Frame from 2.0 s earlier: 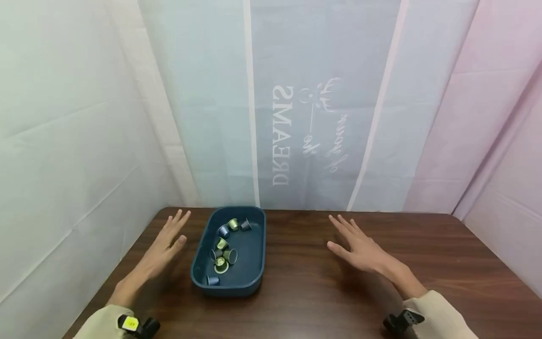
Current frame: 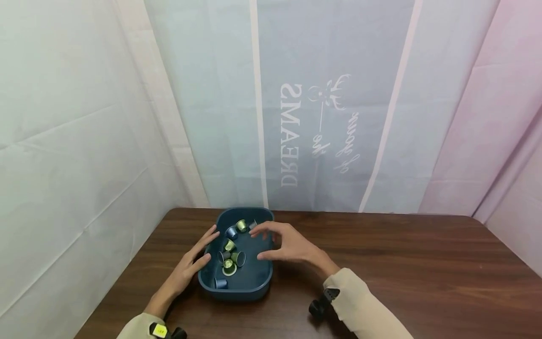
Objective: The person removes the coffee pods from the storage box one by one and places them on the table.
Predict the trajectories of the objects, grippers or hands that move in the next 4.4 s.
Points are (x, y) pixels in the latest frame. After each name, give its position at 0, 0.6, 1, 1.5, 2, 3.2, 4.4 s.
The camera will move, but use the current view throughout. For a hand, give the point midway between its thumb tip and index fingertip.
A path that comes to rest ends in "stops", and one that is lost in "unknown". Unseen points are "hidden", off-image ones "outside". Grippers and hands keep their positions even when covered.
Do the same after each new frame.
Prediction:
green coffee pod with silver lid: (239, 258) (239, 258) (239, 258) (239, 258) (238, 261) (238, 255) (277, 215)
right hand: (257, 247) (246, 249) (241, 254) (239, 258) (239, 262) (237, 255) (279, 213)

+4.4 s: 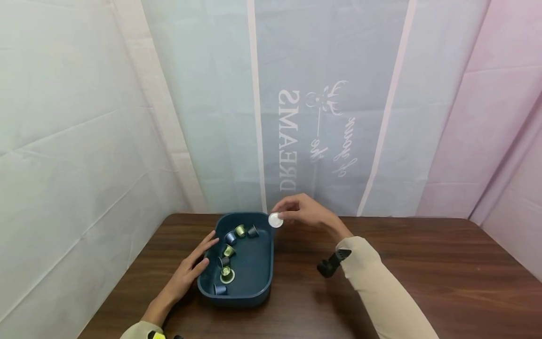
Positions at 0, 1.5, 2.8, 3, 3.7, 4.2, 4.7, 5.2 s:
green coffee pod with silver lid: (276, 219) (293, 235) stops
right hand: (279, 217) (300, 231) (301, 232) (301, 232) (308, 223) (292, 217) (252, 233) (230, 252)

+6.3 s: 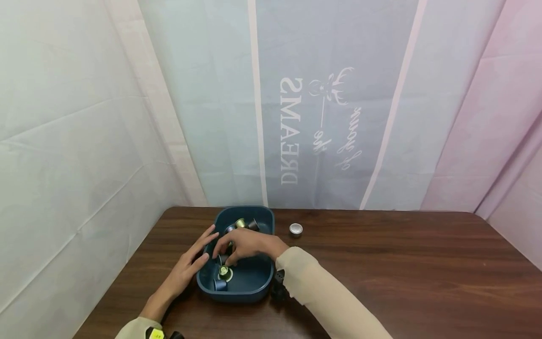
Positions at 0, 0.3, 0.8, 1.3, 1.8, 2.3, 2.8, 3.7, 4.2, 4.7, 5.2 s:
dark gray coffee pod with silver lid: (224, 260) (225, 260) (230, 247) (240, 232) (265, 219) (290, 212) (308, 215) (315, 228) stops
right hand: (223, 264) (223, 264) (230, 250) (243, 235) (268, 224) (297, 215) (313, 219) (320, 233) stops

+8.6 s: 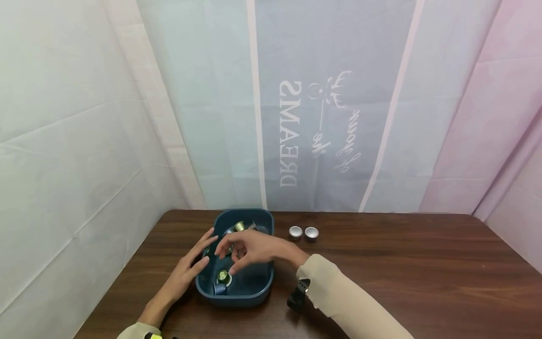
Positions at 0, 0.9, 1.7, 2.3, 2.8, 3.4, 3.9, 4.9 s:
green coffee pod with silver lid: (224, 277) (223, 276) (223, 277) (227, 262) (231, 252) (237, 244) (250, 230) (306, 219)
right hand: (226, 267) (223, 281) (224, 284) (230, 266) (229, 259) (234, 249) (253, 235) (314, 224)

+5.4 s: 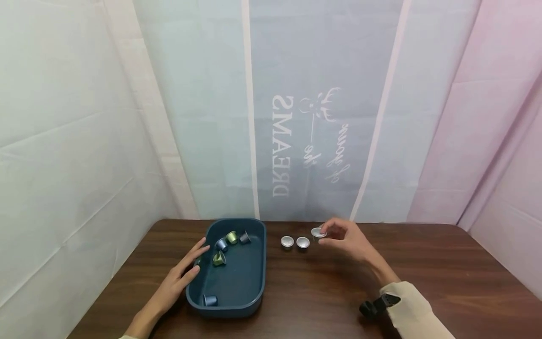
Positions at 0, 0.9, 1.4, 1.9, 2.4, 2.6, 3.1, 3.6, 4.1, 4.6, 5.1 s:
green coffee pod with silver lid: (319, 234) (318, 245) stops
right hand: (325, 240) (325, 252) (326, 252) (325, 252) (326, 251) (328, 247) (323, 234) (287, 231) (252, 247) (227, 273) (213, 291)

